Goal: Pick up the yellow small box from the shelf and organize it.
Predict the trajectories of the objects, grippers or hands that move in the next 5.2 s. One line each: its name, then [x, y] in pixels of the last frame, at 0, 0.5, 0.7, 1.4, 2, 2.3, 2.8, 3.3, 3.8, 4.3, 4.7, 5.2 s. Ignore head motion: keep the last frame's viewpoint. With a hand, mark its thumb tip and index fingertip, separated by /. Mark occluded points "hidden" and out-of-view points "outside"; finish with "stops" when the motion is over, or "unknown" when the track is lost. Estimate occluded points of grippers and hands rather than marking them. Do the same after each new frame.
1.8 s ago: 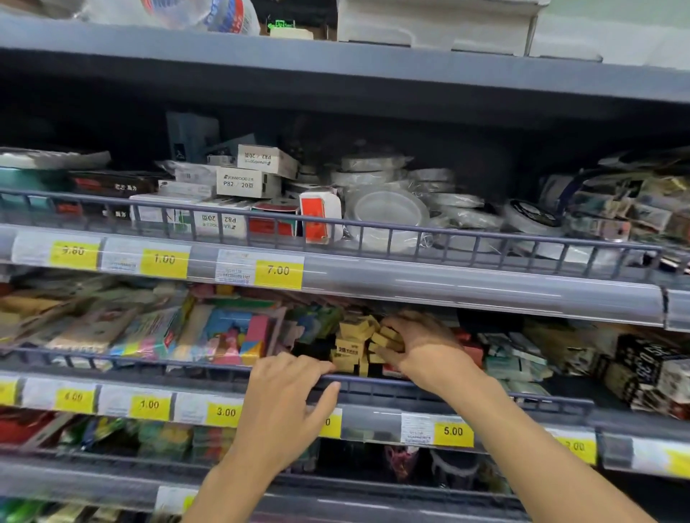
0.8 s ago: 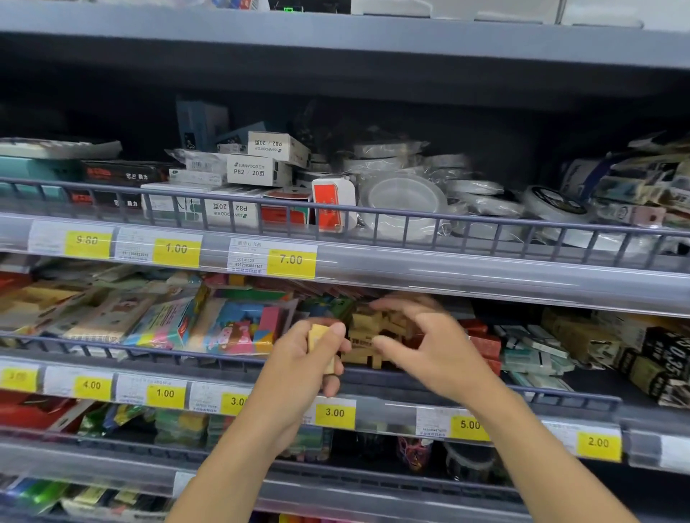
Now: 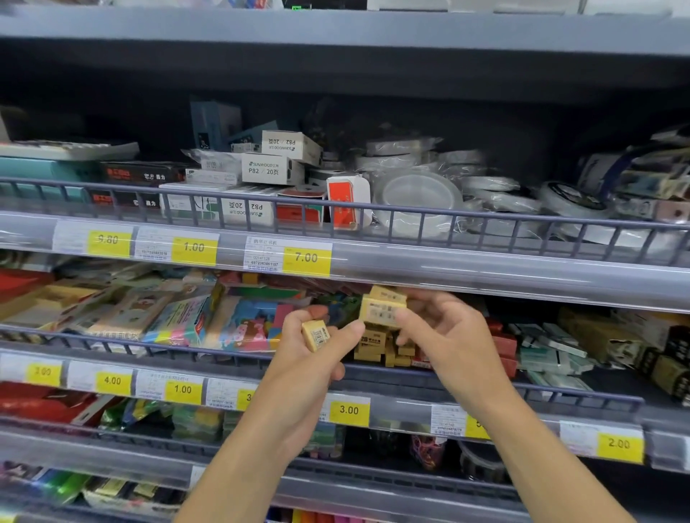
bunch of small yellow boxes: [316, 335] [312, 349] [305, 349] [303, 359] [307, 359] [306, 361] [310, 361] [311, 358] [308, 360] [307, 364] [300, 368] [308, 363]
left hand: [361, 323]/[334, 305] [343, 337]/[326, 317] [336, 341]/[318, 317] [332, 345]/[319, 325] [334, 341]/[317, 321] [334, 341]/[315, 322] [331, 336]/[317, 314] [339, 333]/[321, 321] [328, 337]/[316, 334] [328, 334]/[312, 332] [321, 337]/[304, 332] [322, 320]/[307, 323]
right hand: [398, 311]/[394, 300] [346, 367]/[342, 340] [368, 339]/[369, 306] [372, 344]/[362, 322] [377, 331]/[369, 308] [376, 337]/[364, 318] [345, 331]/[340, 304] [331, 352]/[312, 336] [375, 346]/[365, 324] [362, 356]/[348, 336] [354, 322]/[355, 297] [323, 350]/[318, 337]

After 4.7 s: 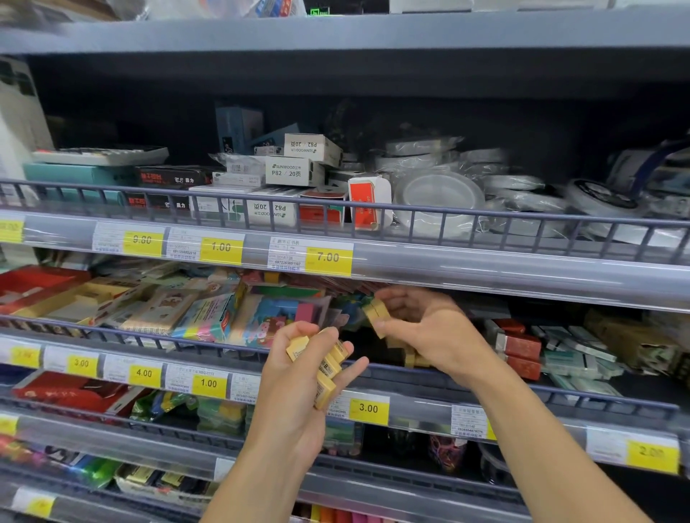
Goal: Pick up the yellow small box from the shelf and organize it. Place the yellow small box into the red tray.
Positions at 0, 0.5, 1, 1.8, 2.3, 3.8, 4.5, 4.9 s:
bunch of small yellow boxes: [321, 366] [329, 360] [333, 359] [325, 351] [295, 374] hidden outside outside
small yellow box: hidden [435, 325] [435, 325] [431, 323] [398, 350] outside outside outside
left hand: [342, 335]/[325, 330] [343, 319]/[328, 321] [357, 329]/[334, 325] [350, 327]/[331, 324] [330, 353]/[303, 349] outside outside outside
right hand: [374, 321]/[375, 297] [343, 348]/[339, 335] [356, 358]/[352, 329] [433, 331]/[418, 308] [386, 363]/[394, 339] outside outside outside

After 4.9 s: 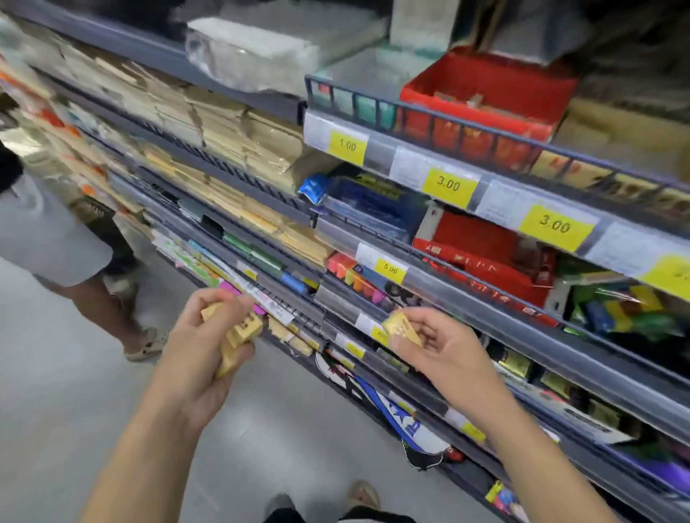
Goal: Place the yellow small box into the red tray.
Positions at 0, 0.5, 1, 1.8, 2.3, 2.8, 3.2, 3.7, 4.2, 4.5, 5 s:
bunch of small yellow boxes: [234, 334] [325, 118] [390, 67] [431, 48] [454, 44] [452, 45] [434, 46] [446, 40] [462, 48] [480, 45] [481, 42]
small yellow box: [401, 329] [478, 174] [606, 107] [593, 118] hidden hidden hidden [596, 111] stops
small yellow box: hidden hidden hidden hidden hidden [527, 23] [629, 52] [637, 137] [644, 133] hidden hidden
left hand: [256, 305]/[233, 306] [361, 84]/[340, 82] [437, 21]/[414, 16] [479, 4]/[456, 2] outside/[491, 2] outside/[487, 2] [481, 12]/outside [496, 5]/outside [513, 13]/outside outside/[507, 2] outside/[514, 10]
right hand: [390, 341]/[391, 319] [460, 194]/[480, 164] [586, 140]/[608, 97] [578, 148]/[587, 132] [497, 66]/[514, 10] [508, 59]/outside [621, 84]/[639, 26] [662, 131]/[646, 124] [644, 129]/[640, 127] [556, 22]/[557, 19] [528, 61]/[549, 9]

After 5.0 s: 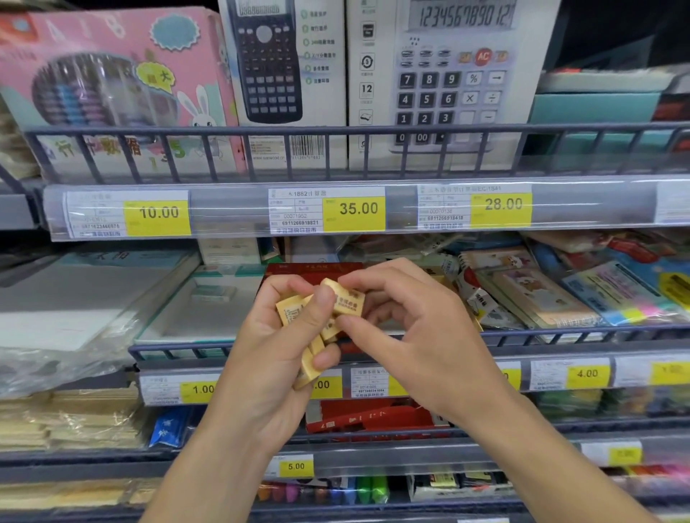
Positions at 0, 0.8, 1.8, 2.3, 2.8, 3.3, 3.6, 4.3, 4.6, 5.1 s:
bunch of small yellow boxes: [307, 329] [292, 320] [310, 342] [304, 345] [302, 345] [289, 341] [297, 336] [312, 338] [314, 349] [313, 356]
small yellow box: [343, 298] [420, 301] hidden hidden hidden [415, 299] stops
small yellow box: hidden hidden [342, 309] [346, 304] [341, 302] [427, 276] [429, 306] hidden hidden hidden
left hand: [334, 291]/[317, 297] [319, 294]/[295, 284] [340, 292]/[329, 299] [347, 323]/[337, 294] [338, 309]/[330, 291] [322, 317]/[308, 295] [330, 311]/[317, 291] [327, 282]/[325, 286] [310, 280]/[326, 293] [320, 287]/[332, 302]
right hand: [342, 318]/[337, 284] [425, 300]/[412, 289] [340, 335]/[330, 283] [350, 333]/[342, 270] [354, 324]/[344, 286] [433, 285]/[422, 263] [432, 307]/[420, 291] [318, 365]/[304, 331] [313, 354]/[296, 329] [340, 348]/[326, 323]

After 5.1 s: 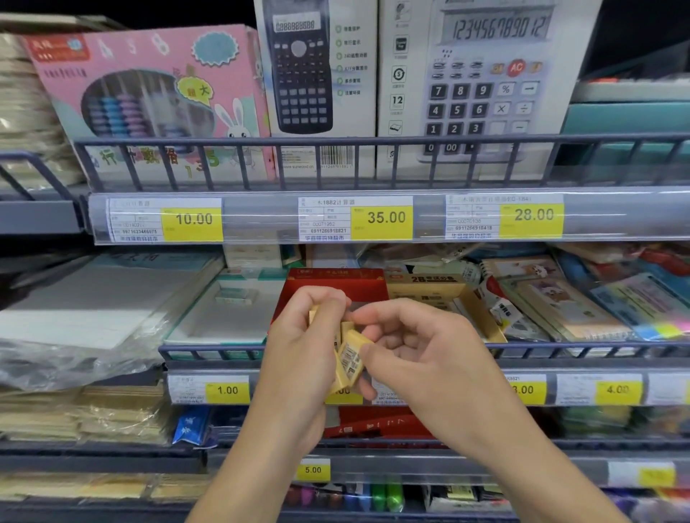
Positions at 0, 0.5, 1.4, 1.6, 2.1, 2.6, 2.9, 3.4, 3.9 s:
bunch of small yellow boxes: [336, 361] [334, 362] [332, 367] [321, 353] [326, 352] [328, 352] [331, 359] [312, 370] [298, 368]
small yellow box: [354, 356] [372, 309] [417, 307] [477, 285] [466, 310] [446, 331] [445, 331] hidden hidden
small yellow box: hidden hidden hidden hidden hidden hidden hidden [333, 353] [350, 330]
left hand: [345, 293]/[356, 309] [373, 315]/[373, 310] [357, 321]/[366, 321] [346, 312]/[347, 311] [351, 311]/[353, 310] [354, 312]/[356, 313] [355, 309]/[359, 310] [330, 292]/[350, 309] [342, 315]/[337, 319]
right hand: [364, 354]/[351, 329] [382, 327]/[373, 283] [416, 327]/[412, 297] [474, 292]/[473, 276] [462, 311]/[462, 297] [442, 335]/[440, 320] [442, 336]/[447, 314] [328, 367]/[333, 342] [346, 348]/[355, 322]

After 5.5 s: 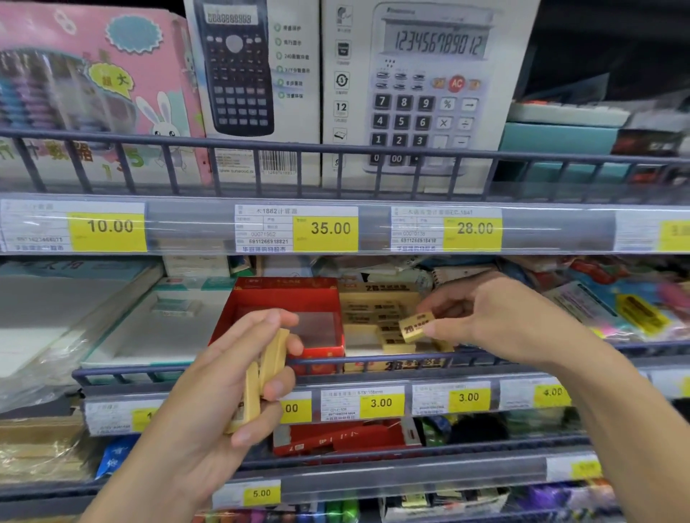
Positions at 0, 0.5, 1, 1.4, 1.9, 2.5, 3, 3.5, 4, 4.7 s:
bunch of small yellow boxes: [262, 374] [266, 372] [271, 370] [274, 373] [271, 404] [257, 403] [238, 401] [252, 387] [246, 376] [257, 380]
small yellow box: [417, 326] [401, 346] [398, 349] [399, 346] [399, 346] [399, 346] [399, 346] [399, 346] [399, 346] hidden
small yellow box: hidden hidden hidden hidden [294, 364] [317, 340] [307, 339] [328, 333] [370, 321] [363, 335]
right hand: [419, 324]/[416, 314] [403, 342]/[401, 339] [403, 347]/[405, 346] [381, 315]/[387, 319] [294, 380]/[293, 349] [302, 350]/[301, 326] [326, 355]/[320, 311] [345, 349]/[338, 310] [376, 325]/[373, 310] [365, 341]/[363, 323]

